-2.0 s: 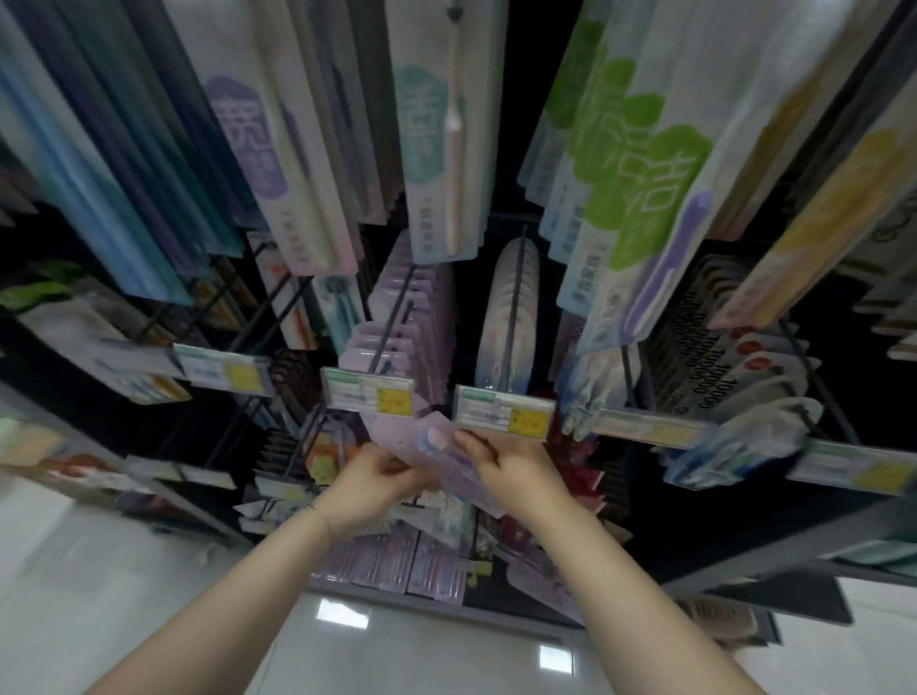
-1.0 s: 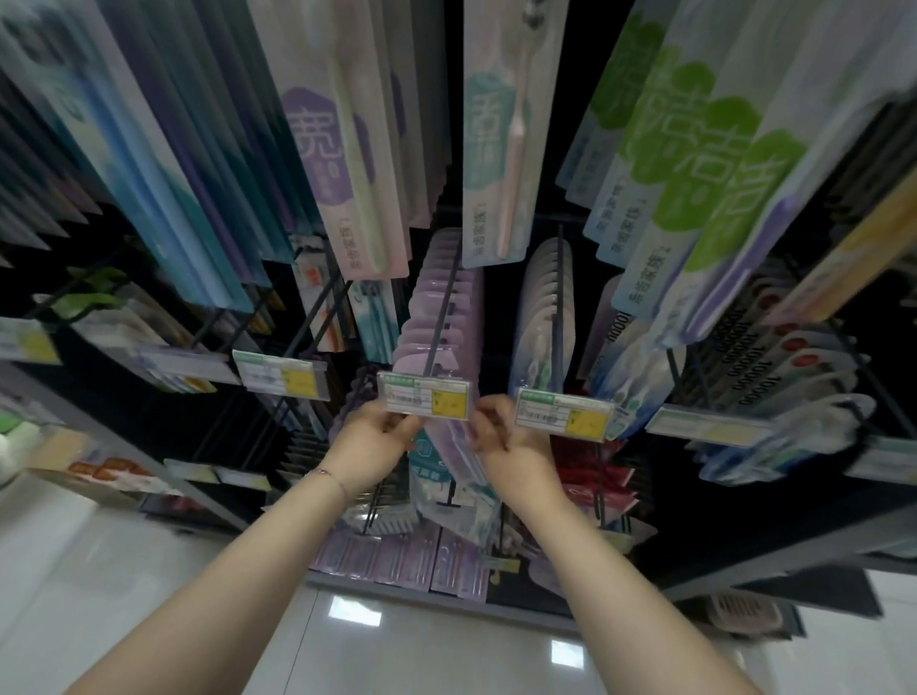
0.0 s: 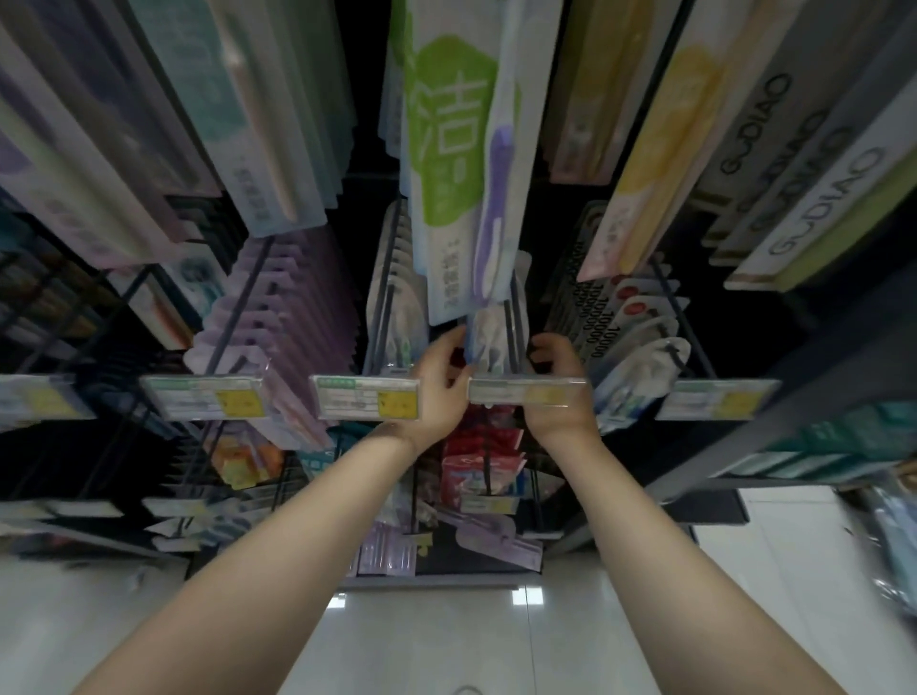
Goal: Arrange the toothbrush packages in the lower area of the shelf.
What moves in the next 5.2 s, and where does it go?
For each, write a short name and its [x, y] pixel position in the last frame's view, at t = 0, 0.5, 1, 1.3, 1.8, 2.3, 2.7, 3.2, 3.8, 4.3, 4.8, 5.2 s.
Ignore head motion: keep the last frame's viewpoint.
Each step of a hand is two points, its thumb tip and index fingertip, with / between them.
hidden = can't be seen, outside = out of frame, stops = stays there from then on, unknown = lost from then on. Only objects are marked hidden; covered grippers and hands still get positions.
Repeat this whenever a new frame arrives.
blue twin pack of green-bristled toothbrushes: [491, 351] [502, 389] [507, 449] [507, 472] [440, 484] [381, 462] [381, 449] [379, 452] [386, 379] [400, 357] stops
blue oval twin toothbrush pack: hidden hidden [488, 336] [488, 336] [488, 336] [488, 336] [488, 336] [488, 336] [488, 336] [488, 336] [503, 338] [511, 361]
left hand: [475, 360]/[465, 322] [486, 352]/[478, 354] [497, 409]/[492, 396] [496, 429]/[483, 427] [423, 444]/[416, 441] [369, 435]/[372, 425] [369, 422]/[373, 408] [369, 411]/[380, 401] [371, 384]/[357, 370] [483, 392]/[484, 376] [484, 340]/[478, 313] [484, 352]/[490, 360]
right hand: [511, 352]/[521, 339] [520, 335]/[517, 340] [528, 394]/[523, 388] [528, 412]/[530, 423] [446, 429]/[454, 436] [398, 424]/[397, 419] [403, 416]/[401, 398] [406, 405]/[405, 393] [426, 351]/[430, 350] [516, 346]/[524, 325] [527, 330]/[517, 325] [530, 346]/[522, 353]

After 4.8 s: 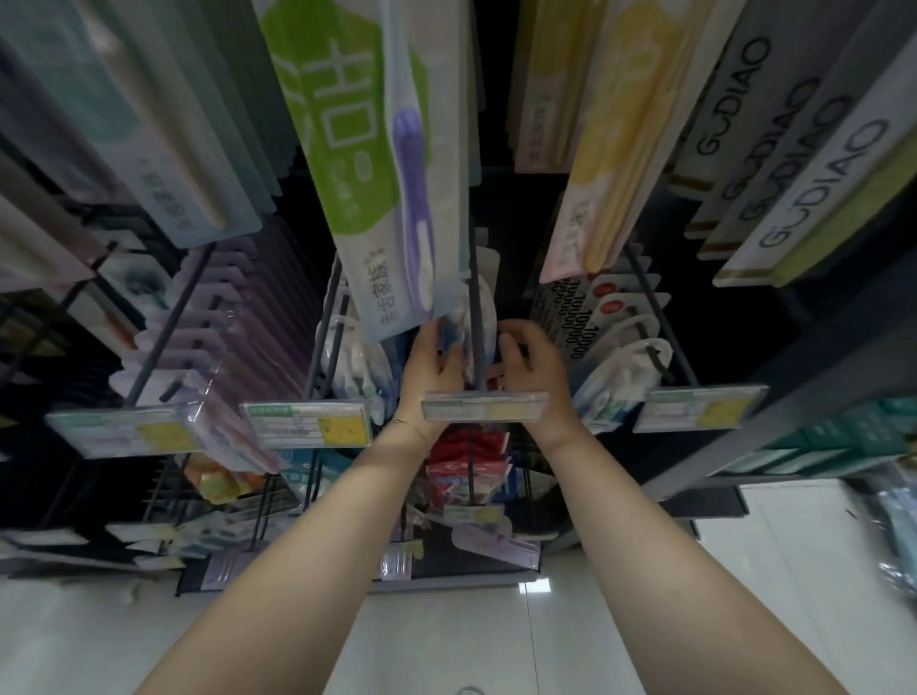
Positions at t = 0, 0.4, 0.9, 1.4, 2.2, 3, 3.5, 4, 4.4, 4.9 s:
blue oval twin toothbrush pack: [473, 344] [480, 369] [475, 451] [428, 498] [345, 456] [344, 421] [353, 417] stops
white Gudiao twin toothbrush pack: hidden hidden [451, 336] [451, 336] [451, 336] [451, 336] [459, 322] [467, 343] [466, 435] [477, 484]
left hand: [456, 344]/[450, 316] [455, 358]/[461, 367] [446, 413]/[459, 430] [406, 457]/[415, 476] [315, 418]/[330, 410] [366, 421]/[359, 435] [454, 350]/[462, 322] [465, 310]/[464, 301] [454, 383]/[468, 392] [463, 426]/[477, 437]
right hand: [501, 333]/[490, 327] [503, 350]/[495, 358] [508, 409]/[495, 415] [470, 448]/[463, 469] [384, 408]/[376, 425] [442, 370]/[438, 397] [481, 341]/[474, 357] [494, 349]/[499, 364] [513, 371]/[486, 392] [523, 403]/[500, 423]

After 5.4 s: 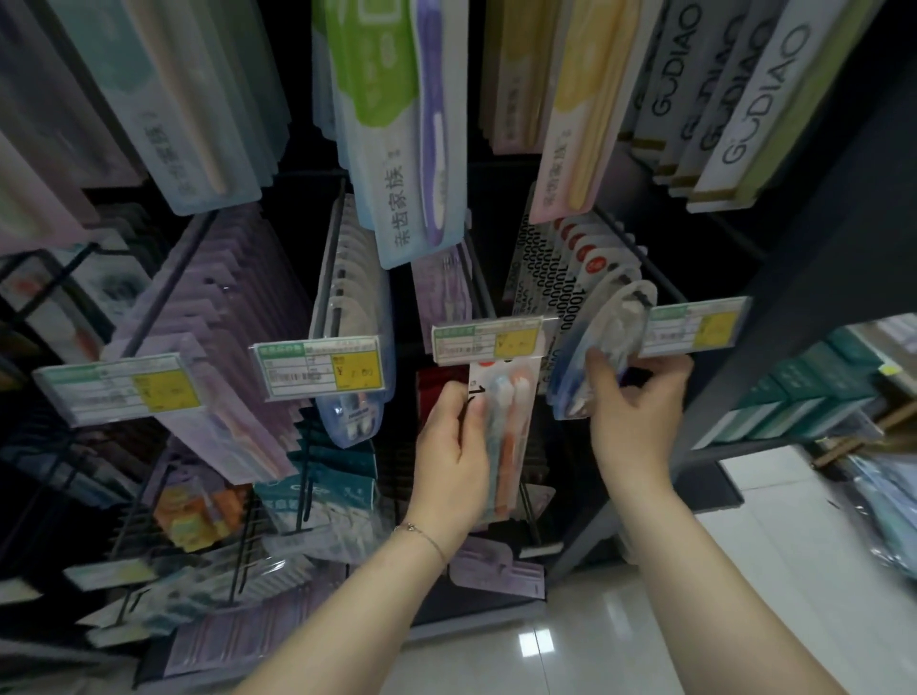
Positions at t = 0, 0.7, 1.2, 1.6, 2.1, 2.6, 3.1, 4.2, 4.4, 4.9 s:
white Gudiao twin toothbrush pack: [497, 437] [484, 438] [470, 435] [488, 405] [489, 417] [425, 457] [267, 498] [273, 498] [314, 495] [385, 489]
blue oval twin toothbrush pack: [605, 351] [607, 383] [621, 426] [595, 434] [591, 442] [531, 452] [345, 454] [340, 401] stops
left hand: [478, 395]/[490, 410] [464, 405]/[472, 431] [446, 388]/[465, 404] [462, 365]/[484, 354] [458, 377]/[476, 387] [404, 431]/[424, 438] [252, 467]/[271, 473] [265, 462]/[280, 480] [304, 463]/[321, 466] [370, 458]/[388, 463]
right hand: [593, 348]/[638, 336] [604, 351]/[645, 316] [609, 394]/[657, 370] [585, 407]/[633, 380] [578, 416]/[623, 387] [506, 441]/[540, 399] [310, 428]/[369, 390] [360, 373]/[394, 325] [445, 370]/[450, 380] [567, 315]/[635, 304]

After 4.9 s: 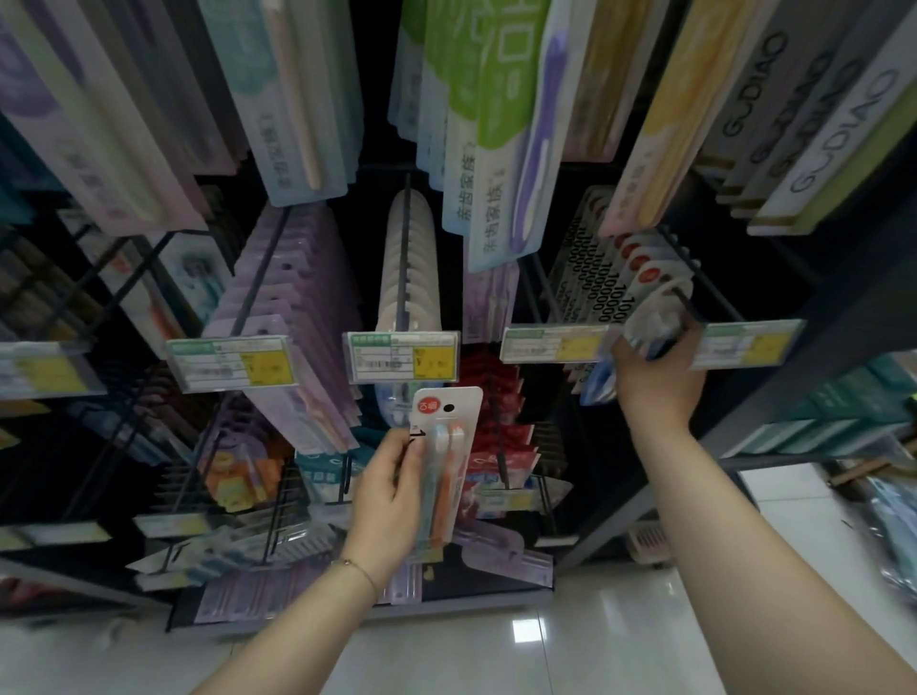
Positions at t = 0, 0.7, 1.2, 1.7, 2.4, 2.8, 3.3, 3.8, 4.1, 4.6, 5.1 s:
white Gudiao twin toothbrush pack: [441, 470] [427, 478] [403, 492] [353, 486] [346, 483] [376, 484] [546, 469] [648, 411] [666, 404] [676, 390] [682, 396]
blue oval twin toothbrush pack: [638, 341] [656, 385] [625, 442] [448, 432] [418, 413] [416, 387] stops
left hand: [421, 440]/[437, 446] [406, 448]/[419, 465] [380, 462]/[394, 481] [324, 455]/[340, 478] [315, 450]/[328, 473] [348, 453]/[358, 477] [520, 432]/[539, 449] [620, 388]/[623, 388] [648, 375]/[647, 375] [650, 368]/[646, 362] [662, 372]/[648, 357]
right hand: [614, 321]/[680, 314] [637, 354]/[710, 336] [594, 401]/[661, 376] [406, 405]/[462, 323] [381, 367]/[437, 321] [437, 411]/[437, 399] [551, 446]/[559, 426] [648, 386]/[655, 363] [672, 367]/[680, 352] [675, 363]/[679, 340] [688, 367]/[678, 358]

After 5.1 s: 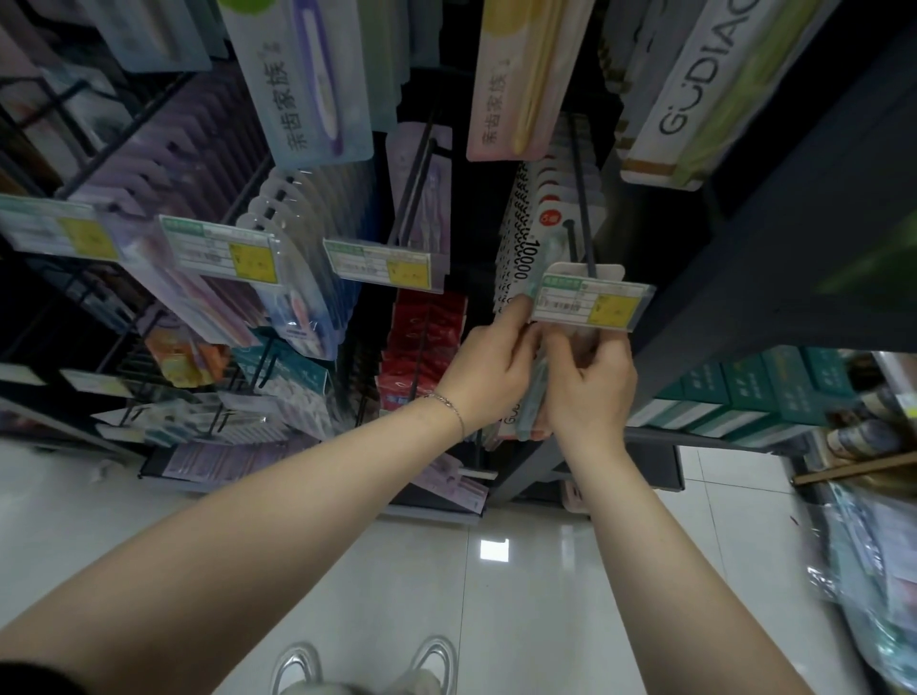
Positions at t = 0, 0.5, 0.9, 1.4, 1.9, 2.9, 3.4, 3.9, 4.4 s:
white Gudiao twin toothbrush pack: [552, 351] [550, 351] [547, 354] [552, 350] [548, 351] [554, 338] [561, 342] [548, 331] [541, 304]
left hand: [535, 323]/[536, 308] [531, 324]/[542, 304] [529, 330]/[538, 317] [527, 322]/[536, 307] [525, 323]/[541, 306] [573, 315]/[573, 287] [568, 298]/[576, 259] [570, 295]/[563, 244] [474, 308]/[482, 293]
right hand: [553, 321]/[566, 314] [551, 318]/[564, 304] [549, 326]/[568, 313] [552, 319]/[564, 309] [549, 321]/[565, 308] [545, 329]/[573, 300] [556, 325]/[575, 295] [551, 316]/[562, 291] [520, 334]/[557, 303]

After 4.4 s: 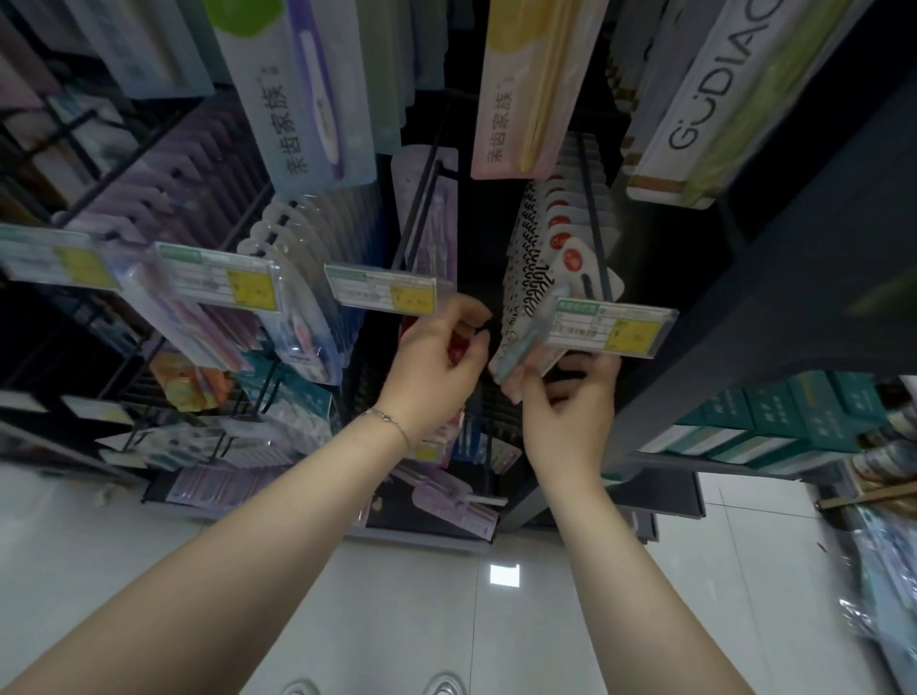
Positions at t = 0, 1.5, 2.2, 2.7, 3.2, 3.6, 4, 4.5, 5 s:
lilac toothbrush pack: [426, 222] [424, 237] [414, 320] [391, 372] [341, 369] [217, 410] outside [20, 390] [35, 347]
left hand: [483, 333]/[490, 317] [424, 264]/[405, 232] [430, 332]/[427, 326] [406, 391]/[411, 374] [349, 388]/[343, 394] [250, 428]/[246, 435] [104, 444]/[127, 446] [117, 377]/[152, 382] [129, 368]/[148, 364]
right hand: [530, 359]/[570, 327] [447, 261]/[464, 233] [429, 341]/[450, 337] [404, 387]/[431, 382] [371, 407]/[373, 390] [288, 447]/[292, 432] [122, 467]/[152, 445] [158, 413]/[185, 409] [181, 380]/[197, 381]

